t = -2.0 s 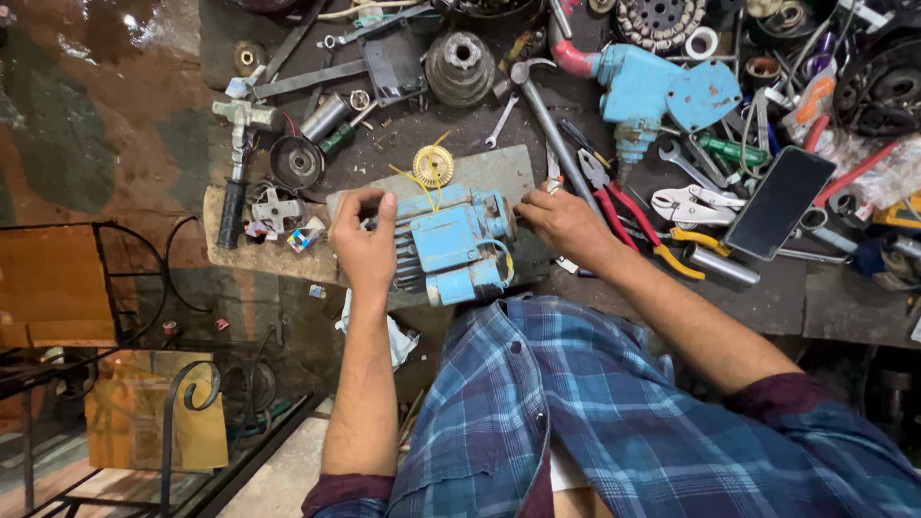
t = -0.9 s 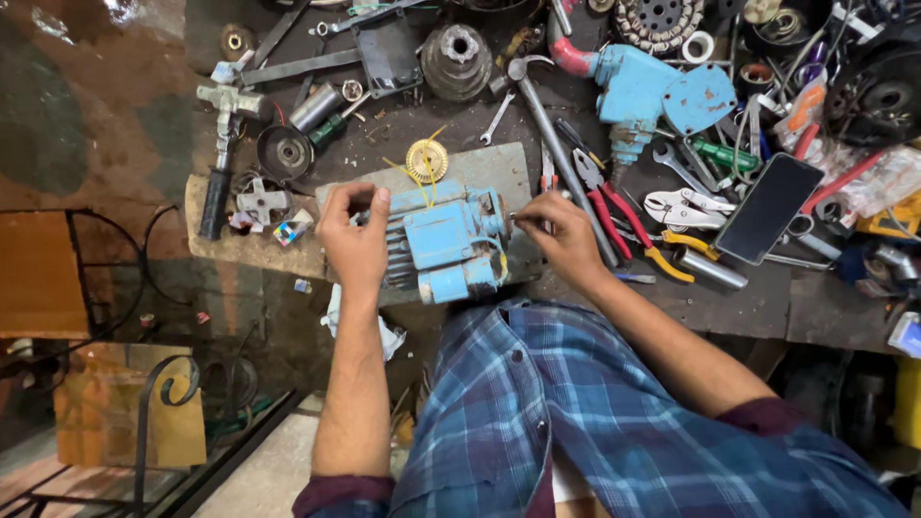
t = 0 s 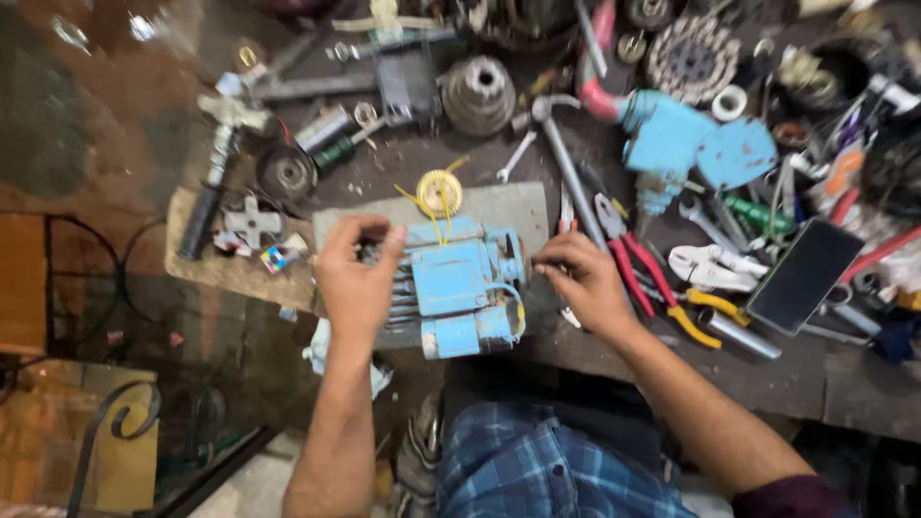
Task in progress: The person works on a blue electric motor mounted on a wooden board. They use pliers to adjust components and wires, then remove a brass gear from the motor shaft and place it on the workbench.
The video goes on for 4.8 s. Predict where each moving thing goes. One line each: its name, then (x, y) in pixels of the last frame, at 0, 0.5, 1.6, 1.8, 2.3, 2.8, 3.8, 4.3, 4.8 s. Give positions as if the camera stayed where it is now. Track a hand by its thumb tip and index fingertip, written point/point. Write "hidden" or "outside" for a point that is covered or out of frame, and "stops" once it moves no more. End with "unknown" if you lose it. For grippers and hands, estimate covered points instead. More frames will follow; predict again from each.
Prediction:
left hand: (399, 237)/(386, 234) (263, 243)/(264, 248) (290, 229)/(301, 251) (287, 229)/(300, 250) (283, 226)/(299, 241) (285, 226)/(302, 242) (294, 223)/(298, 239) (279, 247)/(286, 258) (231, 212)/(245, 219)
right hand: (543, 273)/(539, 266) (553, 256)/(552, 245) (565, 248)/(558, 234) (557, 248)/(555, 231) (559, 242)/(557, 229) (560, 240)/(557, 229) (555, 234)/(550, 228) (543, 218)/(540, 219) (546, 222)/(536, 219)

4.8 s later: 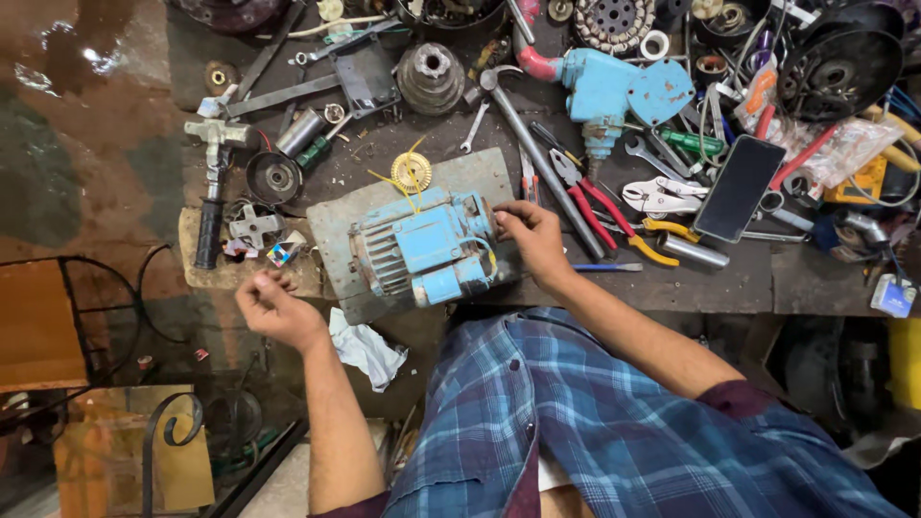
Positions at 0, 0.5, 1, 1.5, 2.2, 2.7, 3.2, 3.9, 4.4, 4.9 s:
red-handled combination pliers: (584, 191) (584, 191) (574, 193) (582, 203) (529, 250) (527, 250) (526, 243) (575, 237) (612, 250) (628, 243)
left hand: (257, 275)/(266, 274) (271, 235)/(278, 239) (440, 203)/(424, 191) (436, 189)/(423, 182) (436, 188)/(422, 185) (435, 189)/(421, 180) (428, 190)/(413, 167) (463, 196)/(456, 187) (506, 220)/(500, 206) (500, 223)/(502, 215)
right hand: (503, 215)/(495, 212) (562, 224)/(575, 204) (568, 236)/(601, 194) (575, 232)/(592, 215) (533, 286)/(535, 249) (530, 283)/(535, 249) (532, 289)/(546, 236) (570, 278)/(580, 236) (603, 284)/(616, 251) (616, 278)/(632, 247)

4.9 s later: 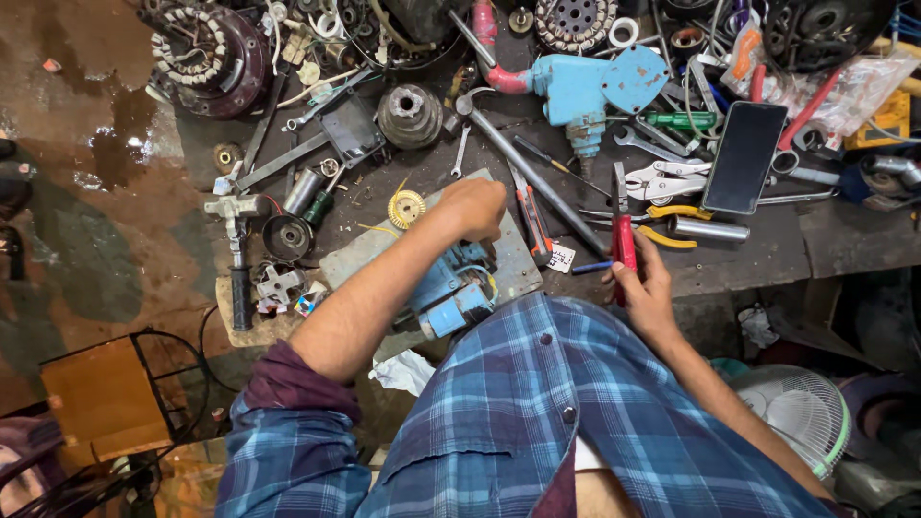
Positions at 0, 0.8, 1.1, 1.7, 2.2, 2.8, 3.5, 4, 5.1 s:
red-handled combination pliers: (622, 227) (591, 232) (530, 214) (377, 262) stops
left hand: (487, 234)/(489, 225) (487, 231)/(494, 210) (499, 191)/(494, 170) (322, 240)/(360, 235) stops
right hand: (617, 266)/(628, 231) (592, 269)/(599, 232) (540, 265)/(539, 213) (485, 221)/(479, 214) stops

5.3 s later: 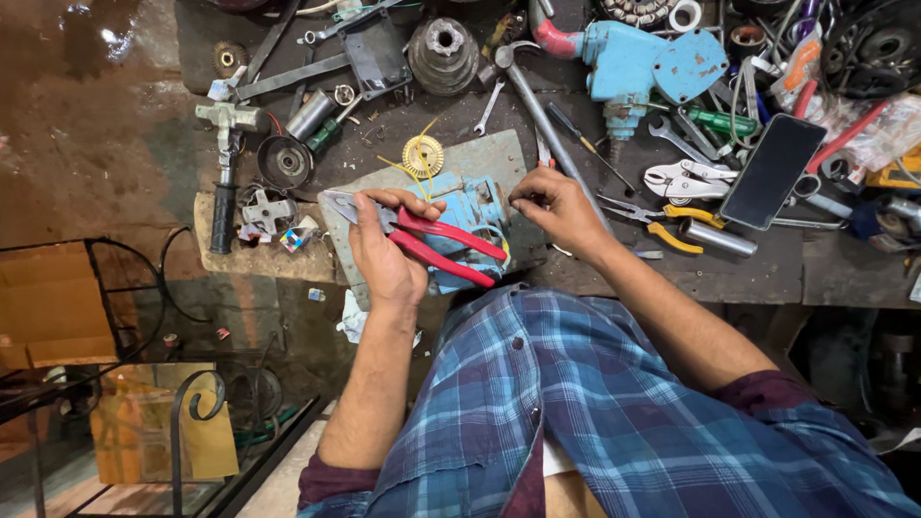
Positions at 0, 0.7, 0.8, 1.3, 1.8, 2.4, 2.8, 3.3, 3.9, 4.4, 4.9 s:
red-handled combination pliers: (407, 232) (409, 233) (408, 234) (408, 232) (407, 232) (409, 230) (410, 231) (409, 232) (412, 232) (451, 224) (548, 242)
left hand: (355, 198)/(391, 203) (356, 197)/(392, 202) (356, 197)/(392, 202) (356, 197)/(392, 202) (356, 197)/(391, 202) (356, 196)/(393, 202) (359, 198)/(395, 202) (359, 196)/(394, 202) (367, 195)/(396, 202) (428, 188)/(441, 187) (498, 220)/(479, 177)
right hand: (518, 206)/(515, 201) (519, 205)/(515, 199) (519, 206)/(515, 199) (516, 207)/(513, 196) (517, 208)/(515, 198) (523, 207)/(522, 201) (514, 206)/(517, 206) (520, 197)/(516, 198) (516, 201)/(517, 201) (529, 246)/(534, 205) (556, 284)/(558, 257)

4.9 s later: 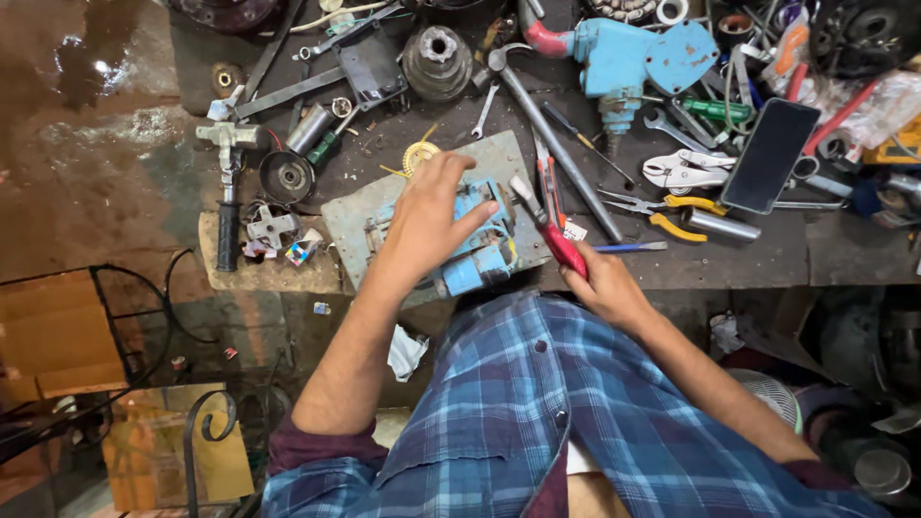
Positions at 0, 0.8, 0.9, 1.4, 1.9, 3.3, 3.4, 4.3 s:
left hand: (497, 208)/(474, 166) (483, 190)/(471, 167) (481, 188)/(472, 166) (476, 186)/(468, 163) (472, 183)/(466, 162) (466, 181)/(463, 162) stops
right hand: (562, 269)/(561, 242) (547, 269)/(552, 238) (545, 269)/(550, 238) (549, 268)/(553, 231) (545, 265)/(550, 232) (548, 265)/(554, 226) stops

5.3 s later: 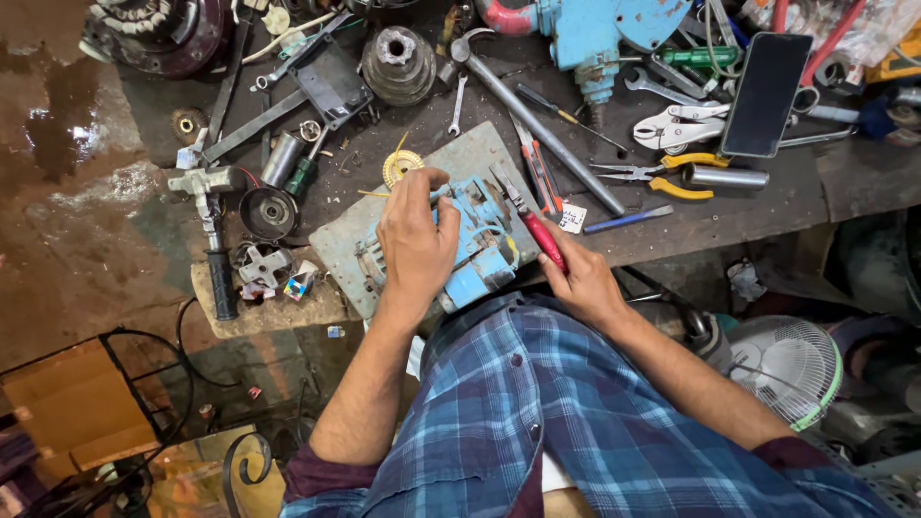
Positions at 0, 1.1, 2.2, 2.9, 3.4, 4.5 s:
red-handled combination pliers: (530, 217) (564, 215) (529, 223) stops
right hand: (543, 260)/(547, 220) (566, 251)/(568, 219) (541, 259)/(546, 221) stops

